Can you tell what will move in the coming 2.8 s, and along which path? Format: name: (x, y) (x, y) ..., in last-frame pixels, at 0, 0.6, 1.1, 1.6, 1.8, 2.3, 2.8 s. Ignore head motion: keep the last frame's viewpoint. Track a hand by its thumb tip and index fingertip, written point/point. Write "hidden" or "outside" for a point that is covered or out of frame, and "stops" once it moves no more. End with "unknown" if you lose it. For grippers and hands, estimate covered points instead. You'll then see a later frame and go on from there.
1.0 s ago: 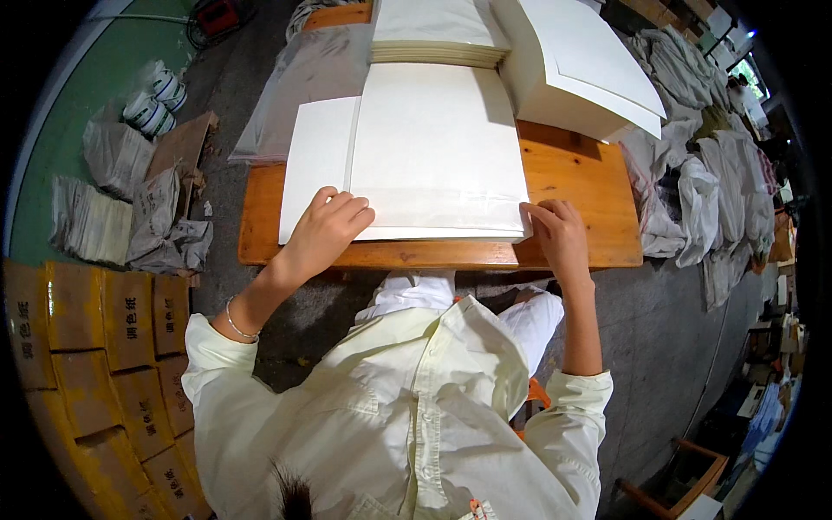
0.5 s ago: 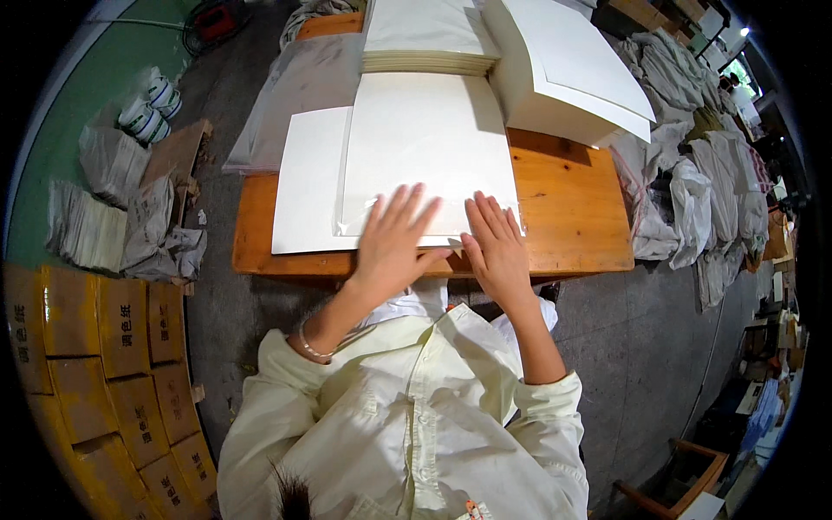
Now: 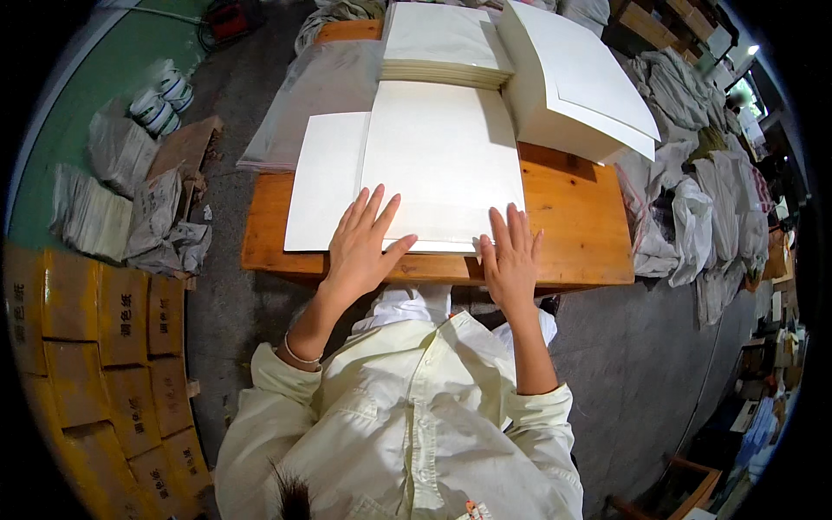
white paper pack in clear plastic sleeve: (442, 161) (455, 162) (443, 170) (418, 46) (442, 43) (443, 32) (445, 33)
left hand: (409, 240)/(392, 194) (364, 190)/(381, 191) (419, 231)/(421, 214) (391, 60)/(391, 62) (415, 60)/(419, 69) (427, 59)/(413, 78) (430, 59)/(406, 85)
right hand: (482, 240)/(497, 212) (537, 217)/(526, 211) (527, 244)/(513, 238) (506, 106)/(479, 117) (543, 175)/(514, 168) (553, 259)/(526, 254) (540, 270)/(519, 264)

